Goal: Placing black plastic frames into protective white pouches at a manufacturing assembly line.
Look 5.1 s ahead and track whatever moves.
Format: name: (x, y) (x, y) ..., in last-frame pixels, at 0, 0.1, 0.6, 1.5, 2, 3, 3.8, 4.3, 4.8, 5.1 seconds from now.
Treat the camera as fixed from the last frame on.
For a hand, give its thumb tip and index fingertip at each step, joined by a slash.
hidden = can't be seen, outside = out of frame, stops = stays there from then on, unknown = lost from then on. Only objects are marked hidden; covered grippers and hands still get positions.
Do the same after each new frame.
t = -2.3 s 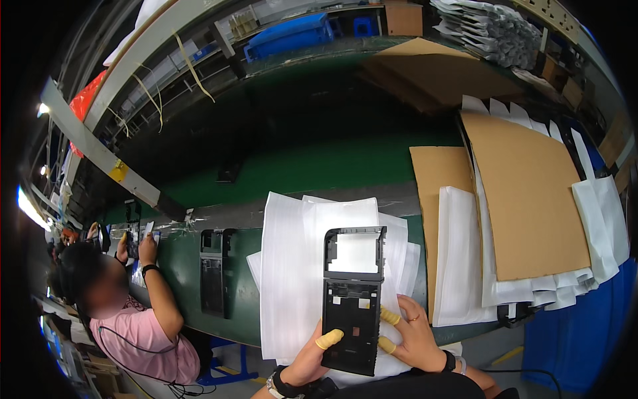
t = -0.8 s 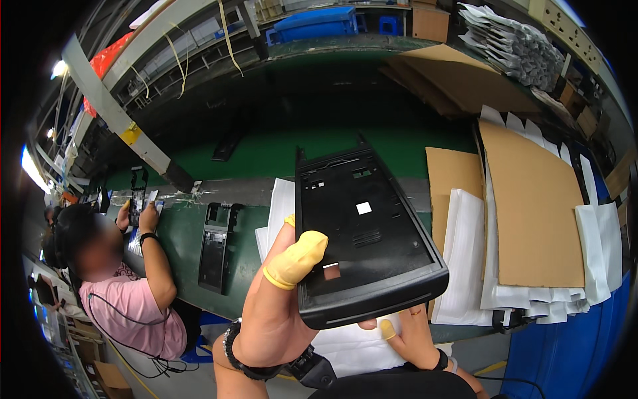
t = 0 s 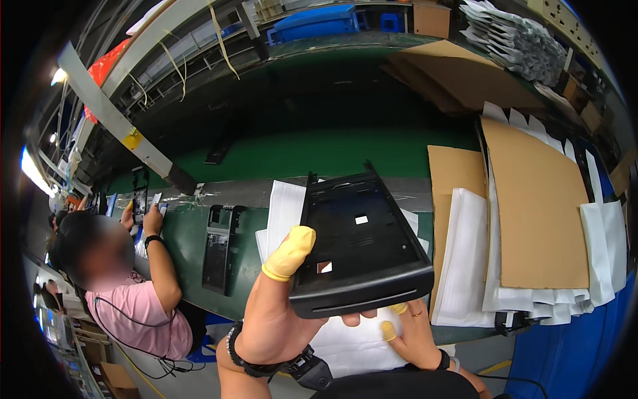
black plastic frame: (357, 239) (366, 243) (342, 210) (363, 225) (278, 249) hidden hidden hidden (310, 145) (310, 145)
black plastic frame: hidden hidden hidden hidden hidden hidden hidden (331, 150) (375, 275) (371, 274)
white foam pouch: (598, 251) (598, 251) (598, 251) (598, 251) (598, 251) (598, 251) (509, 192) (355, 194) (343, 247) (343, 247)
left hand: (277, 237)/(346, 221) (303, 245)/(344, 218) (347, 318)/(340, 261) (357, 355)/(356, 294) (293, 313)/(340, 339) (547, 178)/(548, 166) (499, 206)/(485, 168) (317, 252)/(306, 195) (363, 317)/(345, 278) (349, 301)/(316, 258)
right hand: (383, 329)/(390, 304) (383, 329)/(388, 306) (382, 330)/(391, 306) (381, 329)/(386, 308) (381, 331)/(387, 305) (353, 330)/(349, 302) (370, 324)/(370, 299) (374, 330)/(374, 316) (375, 335)/(383, 300) (373, 333)/(383, 301)

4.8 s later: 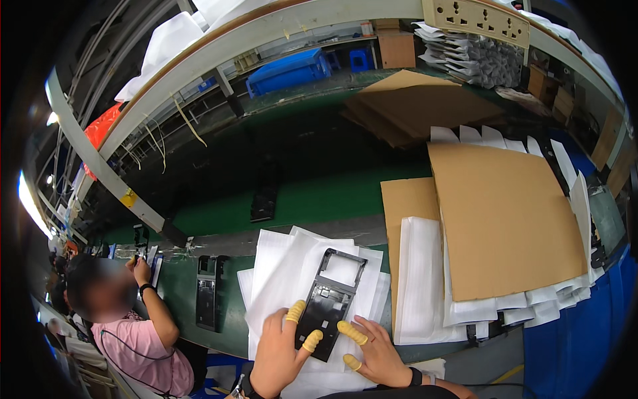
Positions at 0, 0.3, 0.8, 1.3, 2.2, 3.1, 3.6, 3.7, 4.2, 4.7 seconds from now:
black plastic frame: (329, 303) (329, 303) (290, 292) (293, 289) (289, 290) (273, 206) hidden hidden hidden hidden
white foam pouch: (581, 211) (581, 211) (581, 211) (581, 211) (581, 211) (581, 211) (581, 211) (581, 211) (580, 248) (581, 240)
left hand: (321, 339)/(304, 308) (313, 328)/(279, 293) (302, 349)/(276, 308) (270, 326)/(273, 287) (237, 301)/(268, 262) (269, 213)/(263, 196) (363, 145)/(360, 145) (427, 135)/(429, 133) (558, 248)/(580, 231) unknown
right hand: (344, 357)/(347, 326) (343, 356)/(349, 327) (356, 356)/(355, 342) (357, 356)/(354, 341) (359, 356)/(362, 347) (355, 350)/(345, 328) (341, 347)/(336, 326) (335, 346)/(331, 325) (350, 339)/(349, 316) (335, 344)/(330, 327)

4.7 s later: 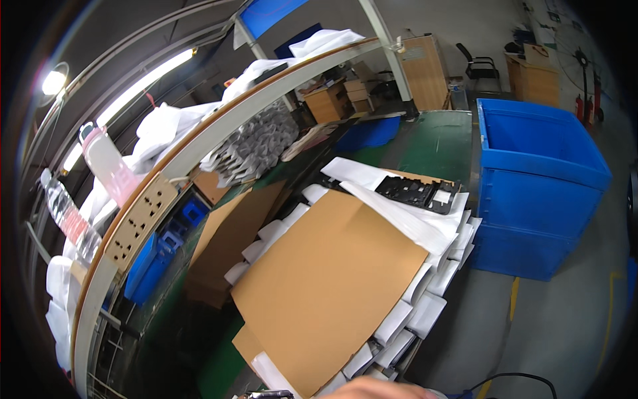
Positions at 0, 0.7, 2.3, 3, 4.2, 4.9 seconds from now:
black plastic frame: (417, 193) (417, 193) (417, 193) (417, 193) (319, 267) outside
white foam pouch: (401, 216) (401, 216) (401, 216) (401, 216) (329, 288) outside

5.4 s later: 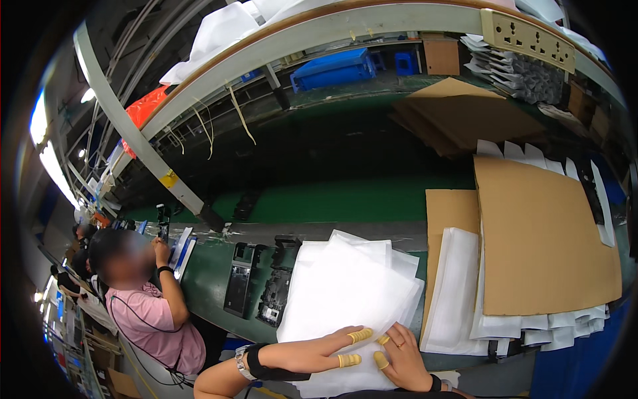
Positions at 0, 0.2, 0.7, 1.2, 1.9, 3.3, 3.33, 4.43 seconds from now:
black plastic frame: (278, 281) (278, 281) (278, 281) (278, 281) (278, 270) (228, 281) (228, 281) (336, 175)
white foam pouch: (344, 299) (340, 302) (327, 304) (338, 307) (332, 305) stops
left hand: (355, 359)/(366, 331) (337, 361)/(357, 342) (337, 358)/(341, 334) (350, 347)/(359, 314) (283, 305)/(266, 286) (206, 288)/(259, 247) (206, 289)/(258, 246) (348, 194)/(331, 184)
right hand: (374, 356)/(378, 338) (375, 356)/(379, 336) (375, 356)/(380, 335) (375, 357)/(380, 333) (377, 354)/(379, 333) (388, 351)/(384, 334) (388, 351)/(384, 334) (368, 352)/(365, 330)

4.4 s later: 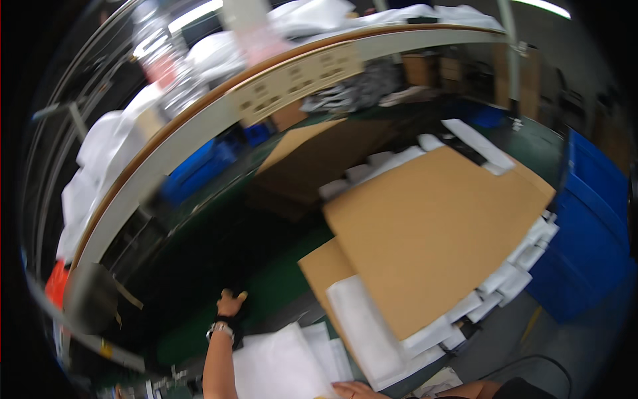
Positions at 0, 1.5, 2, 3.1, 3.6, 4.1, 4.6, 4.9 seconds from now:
black plastic frame: (227, 282) hidden hidden (188, 340) stops
black plastic frame: (465, 151) (472, 194) outside (293, 385) (265, 387) (252, 390) (241, 396) (240, 396)
white foam pouch: (480, 146) (484, 180) (213, 380) (255, 388) (293, 383) (282, 388) stops
left hand: (246, 294)/(229, 291) (463, 209)/(460, 195) outside outside/(287, 380) outside/(300, 397) outside outside outside

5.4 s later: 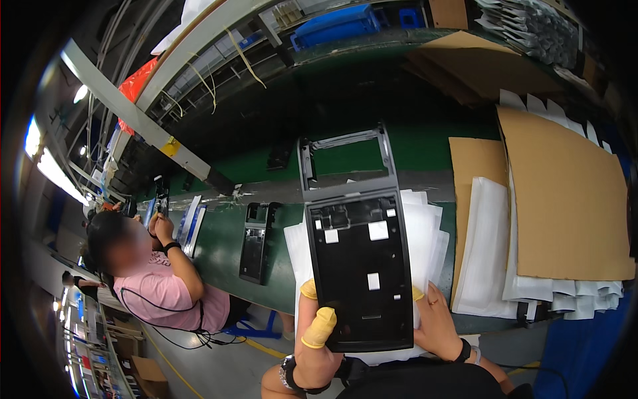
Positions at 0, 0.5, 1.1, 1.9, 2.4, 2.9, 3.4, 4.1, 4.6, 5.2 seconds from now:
black plastic frame: (357, 244) (385, 260) (371, 225) (350, 168) (428, 94) (361, 138) stops
large brown cardboard sheet: (563, 199) (563, 199) (563, 199) (563, 199) (563, 199) (606, 201) (547, 61) (530, 76) stops
white foam pouch with frame inside: hidden hidden hidden hidden hidden hidden (517, 236) (517, 236) (519, 233) (496, 219)
left hand: (330, 306)/(328, 270) (291, 268)/(344, 253) (345, 277)/(356, 233) (337, 190)/(335, 179) (415, 126)/(397, 121) (532, 177)/(523, 169) (465, 62)/(466, 57) (482, 188)/(479, 170) (498, 237)/(515, 222) (494, 217)/(495, 181)
right hand: (398, 321)/(410, 290) (399, 323)/(405, 293) (400, 320)/(405, 288) (397, 317)/(408, 287) (391, 318)/(399, 284) unknown

